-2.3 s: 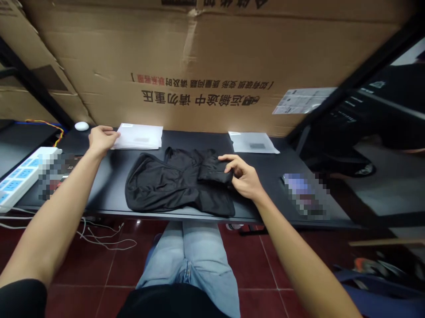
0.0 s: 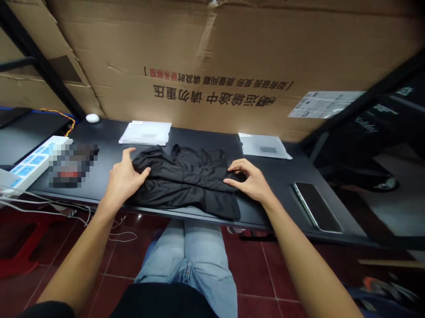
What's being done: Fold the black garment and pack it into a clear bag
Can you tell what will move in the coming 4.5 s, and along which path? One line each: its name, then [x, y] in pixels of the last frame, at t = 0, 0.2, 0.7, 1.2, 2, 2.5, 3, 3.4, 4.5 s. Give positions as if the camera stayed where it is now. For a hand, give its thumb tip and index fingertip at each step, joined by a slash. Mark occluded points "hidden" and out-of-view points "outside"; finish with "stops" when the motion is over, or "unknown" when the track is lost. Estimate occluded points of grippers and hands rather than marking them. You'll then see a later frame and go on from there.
black fabric garment: [183, 171] [183, 172] [192, 176] [187, 188] [188, 177] [187, 177] [193, 176] [190, 190] [190, 190]
frosted clear plastic bag: [264, 146] [264, 146] [264, 146] [264, 146] [264, 146] [264, 146] [264, 146] [261, 145] [195, 165]
left hand: [148, 168]/[137, 149] [149, 163]/[145, 150] [146, 164]/[149, 162] [137, 195]/[139, 193] [178, 144]/[185, 139] [179, 185]/[171, 155] [166, 196]/[161, 164] [174, 180]/[177, 167] [185, 193]/[193, 194]
right hand: [224, 180]/[228, 171] [224, 178]/[228, 168] [236, 182]/[238, 180] [236, 222]/[231, 217] [230, 142]/[231, 147] [204, 184]/[208, 160] [224, 182]/[224, 164] [262, 156]/[269, 146] [213, 176]/[205, 171]

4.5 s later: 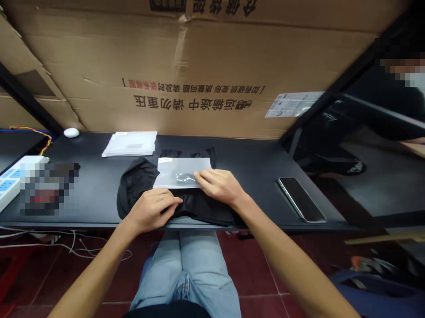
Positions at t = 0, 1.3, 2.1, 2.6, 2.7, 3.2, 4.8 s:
black fabric garment: [185, 177] [182, 178] [186, 180] [184, 182] [184, 182] [186, 183] [177, 180]
left hand: [175, 203]/[183, 203] [208, 187]/[207, 186] [179, 190]/[177, 189] [153, 190]/[153, 190] [156, 193]/[155, 191] [170, 189]/[167, 190] [166, 169]/[165, 175]
right hand: [202, 181]/[194, 177] [212, 188]/[213, 193] [210, 189]/[212, 192] [210, 189]/[212, 191] [209, 189]/[212, 192] [209, 189]/[212, 192] [188, 182]/[181, 176]

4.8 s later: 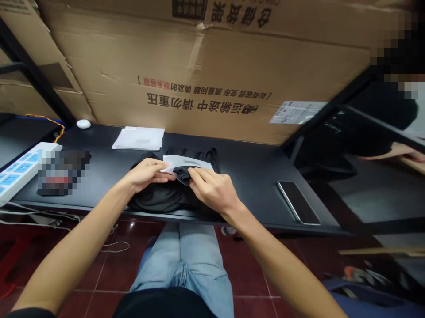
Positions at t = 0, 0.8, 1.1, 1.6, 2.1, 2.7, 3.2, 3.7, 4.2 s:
black fabric garment: [184, 174] [206, 168] [207, 167] [205, 175] [212, 179] [190, 173] [190, 174] [179, 173] [178, 172]
frosted clear plastic bag: [187, 163] [139, 135] [143, 138] [146, 138] [141, 137] stops
left hand: [174, 163]/[172, 169] [120, 132]/[120, 131] [136, 139]/[132, 131] [147, 143]/[147, 139] [208, 189]/[210, 181] [164, 181]/[162, 169] [167, 170]/[169, 164] [144, 166]/[139, 151] [135, 159]/[136, 156]
right hand: [194, 176]/[188, 171] [222, 172]/[215, 166] [221, 172]/[217, 165] [222, 172]/[213, 172] [227, 172]/[224, 173] [217, 179]/[218, 181] [217, 179]/[219, 181] [216, 176]/[216, 166] [221, 172]/[224, 170]

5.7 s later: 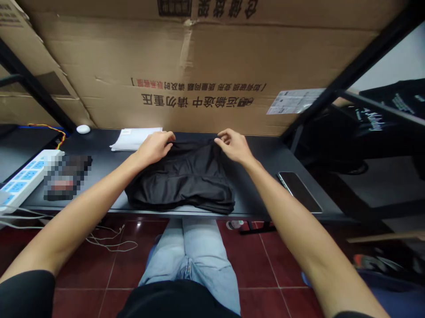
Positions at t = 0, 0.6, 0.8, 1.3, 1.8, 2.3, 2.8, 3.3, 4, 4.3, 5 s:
left hand: [171, 144]/[175, 139] [172, 184]/[165, 159] [173, 182]/[166, 157] [179, 164]/[176, 147] [155, 184]/[152, 165] stops
right hand: [216, 139]/[218, 137] [195, 170]/[198, 153] [200, 166]/[203, 150] [206, 190]/[206, 167] [222, 182]/[224, 165] [224, 183]/[223, 171] stops

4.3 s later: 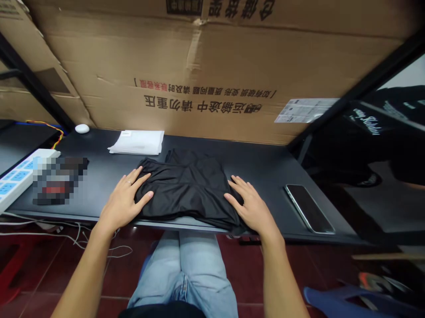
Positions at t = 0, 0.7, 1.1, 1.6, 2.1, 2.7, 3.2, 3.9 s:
left hand: [151, 192]/[151, 174] [151, 192]/[151, 173] [151, 192]/[151, 174] [151, 192]/[149, 171] [163, 158]/[162, 150] [177, 153]/[177, 150] [168, 180]/[170, 180] [165, 207]/[180, 184]
right hand: [226, 194]/[225, 180] [226, 195]/[225, 181] [226, 195]/[225, 181] [225, 194]/[225, 181] [218, 166]/[223, 150] [219, 156]/[222, 155] [220, 185]/[216, 187] [221, 198]/[212, 187]

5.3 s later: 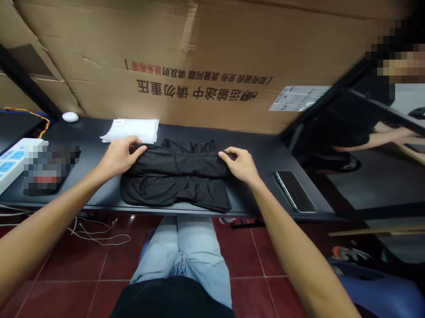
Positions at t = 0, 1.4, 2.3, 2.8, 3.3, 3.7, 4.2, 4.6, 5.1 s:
black fabric garment: [179, 163] [171, 164] [193, 167] [183, 165] [178, 160] [174, 164] [189, 175] [180, 169] [185, 168]
left hand: [146, 148]/[141, 148] [123, 172]/[135, 161] [189, 164]/[198, 157] [173, 158]/[162, 162] [171, 161]/[165, 144] [174, 167]/[175, 144] [186, 183]/[186, 178] [174, 165]/[163, 167] [185, 167]/[178, 166]
right hand: [219, 151]/[221, 157] [174, 178]/[164, 165] [202, 172]/[196, 169] [195, 178]/[187, 174] [192, 184]/[183, 174] [166, 196]/[162, 188] [199, 175]/[188, 169] [198, 176]/[188, 172] [195, 189]/[189, 176]

